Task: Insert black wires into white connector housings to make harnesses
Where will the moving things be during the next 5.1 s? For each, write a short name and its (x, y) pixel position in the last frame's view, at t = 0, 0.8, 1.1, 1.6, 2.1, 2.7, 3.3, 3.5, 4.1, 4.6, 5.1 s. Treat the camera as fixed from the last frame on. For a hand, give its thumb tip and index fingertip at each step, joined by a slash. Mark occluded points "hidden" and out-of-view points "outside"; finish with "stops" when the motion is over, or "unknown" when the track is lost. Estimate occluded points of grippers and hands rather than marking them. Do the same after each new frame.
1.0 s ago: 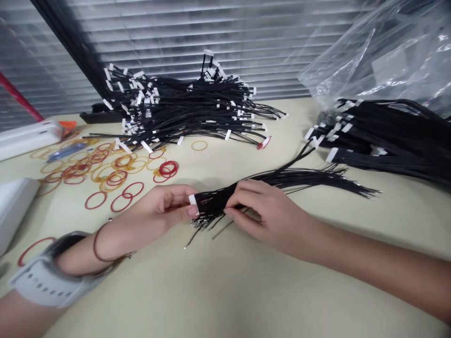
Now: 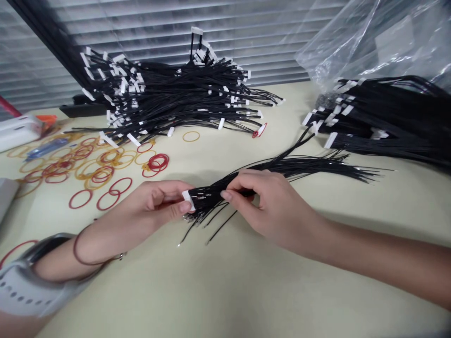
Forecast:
black wire harness with white connectors: (231, 180) (231, 180) (234, 181) (234, 181) (234, 181) (234, 182) (235, 183) (234, 183) (236, 185) stops
left hand: (196, 204)/(198, 209) (196, 207)/(198, 213) (198, 211)/(202, 215) (199, 212)/(206, 214) (200, 213)/(207, 214) (200, 214)/(210, 213) (200, 216)/(213, 209) (200, 216)/(209, 213) (202, 218)/(210, 218) (206, 220)/(216, 214) (205, 218)/(213, 217)
right hand: (227, 192)/(229, 203) (227, 196)/(228, 207) (227, 196)/(228, 207) (224, 197)/(226, 207) (226, 198)/(228, 210) (226, 201)/(228, 213) (225, 204)/(229, 216) (224, 204)/(226, 215) (223, 206)/(224, 216) (221, 211)/(224, 220) (216, 209)/(220, 217)

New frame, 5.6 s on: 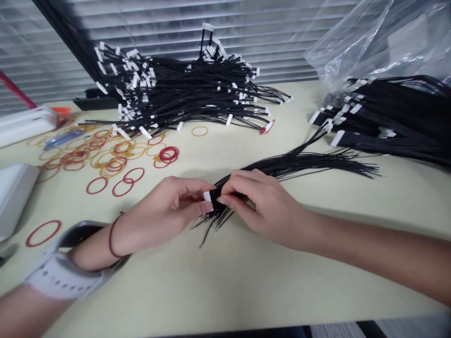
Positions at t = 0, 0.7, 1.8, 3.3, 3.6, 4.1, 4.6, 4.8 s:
black wire harness with white connectors: (248, 175) (249, 173) (238, 170) (240, 174) (242, 174) (249, 175) stops
left hand: (214, 204)/(223, 205) (209, 192)/(215, 195) (201, 181)/(209, 171) (205, 187)/(214, 174) (205, 193)/(221, 180) (214, 198)/(228, 187) stops
right hand: (225, 196)/(228, 203) (229, 195)/(224, 187) (236, 183)/(236, 188) (239, 187)/(242, 195) (239, 185)/(241, 193) (233, 192)/(236, 200) stops

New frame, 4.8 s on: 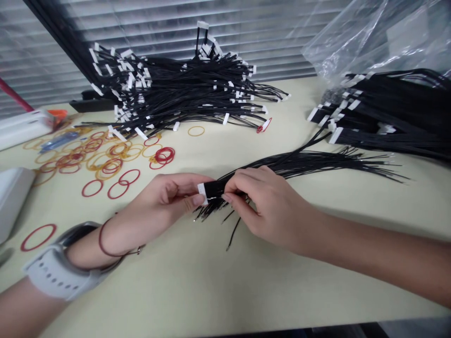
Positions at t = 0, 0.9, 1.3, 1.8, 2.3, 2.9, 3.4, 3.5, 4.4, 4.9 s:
right hand: (229, 193)/(231, 201) (222, 195)/(225, 204) (224, 195)/(226, 202) (227, 200)/(228, 207) (229, 202)/(229, 210) (223, 198)/(224, 207) (228, 201)/(227, 206) (228, 201)/(228, 206) (222, 198)/(220, 202) (228, 194)/(213, 182)

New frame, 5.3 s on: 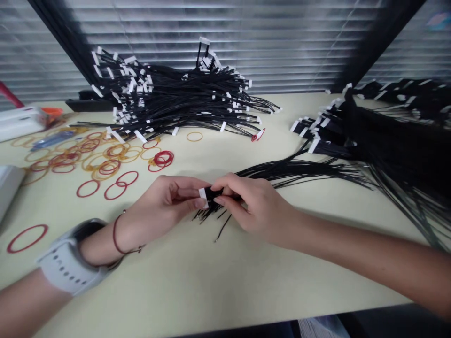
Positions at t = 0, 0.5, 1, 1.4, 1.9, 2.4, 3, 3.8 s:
black wire harness with white connectors: (243, 177) (240, 176) (240, 177) (240, 177) (243, 178) (239, 178) (309, 63) hidden
left hand: (209, 202)/(219, 194) (203, 191)/(210, 184) (205, 196)/(214, 187) (205, 199)/(213, 189) (207, 205)/(219, 191) (190, 178)/(199, 163) (270, 180)/(261, 155) (235, 179)/(240, 162)
right hand: (222, 197)/(213, 194) (225, 190)/(223, 192) (224, 196)/(217, 201) (222, 197)/(215, 202) (216, 202)/(211, 206) (222, 185)/(224, 178) (302, 31)/(268, 93) unknown

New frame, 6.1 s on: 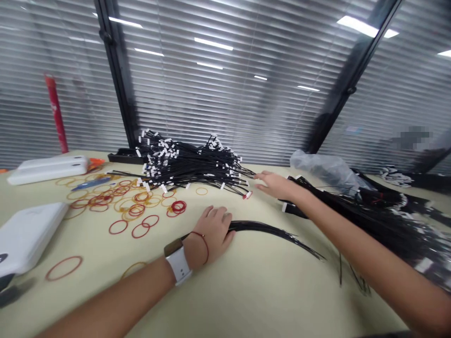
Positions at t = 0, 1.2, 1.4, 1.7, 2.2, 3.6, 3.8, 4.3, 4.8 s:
sparse black wire harness with white connectors: hidden hidden hidden (192, 188) (214, 182) (236, 210) (236, 209) (236, 209) (240, 218)
left hand: (234, 229)/(232, 220) (173, 190)/(169, 182) (174, 191)/(170, 185) (177, 192)/(174, 186) (198, 188)/(200, 178) (208, 223)/(211, 220) (206, 221)/(207, 221) (199, 214)/(199, 212) (205, 224)/(204, 228)
right hand: (256, 184)/(256, 178) (243, 147)/(242, 149) (251, 146)/(248, 146) (235, 192)/(238, 190) (249, 174)/(242, 172) (234, 232)/(227, 236) (231, 232)/(230, 236) (231, 228)/(231, 233) (232, 228)/(231, 233)

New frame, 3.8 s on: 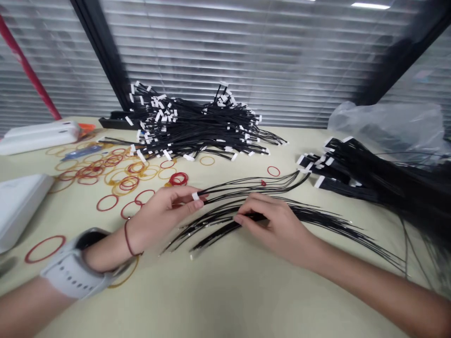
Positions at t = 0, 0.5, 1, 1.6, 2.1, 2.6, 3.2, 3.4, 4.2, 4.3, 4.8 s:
sparse black wire harness with white connectors: (250, 186) (249, 186) (254, 197) (253, 191) (252, 193) (252, 193) stops
single black wire: (282, 211) (288, 209) (288, 212) (286, 208) (286, 210) (286, 210) (291, 210) stops
left hand: (206, 202)/(209, 201) (195, 193)/(196, 189) (205, 205)/(205, 209) (205, 203)/(206, 206) (204, 203)/(204, 209) (205, 204)/(204, 212) (204, 203)/(203, 214) (205, 203)/(204, 213) (207, 211)/(208, 218) stops
right hand: (241, 216)/(240, 220) (242, 211)/(241, 217) (242, 210)/(241, 217) (246, 206)/(248, 215) stops

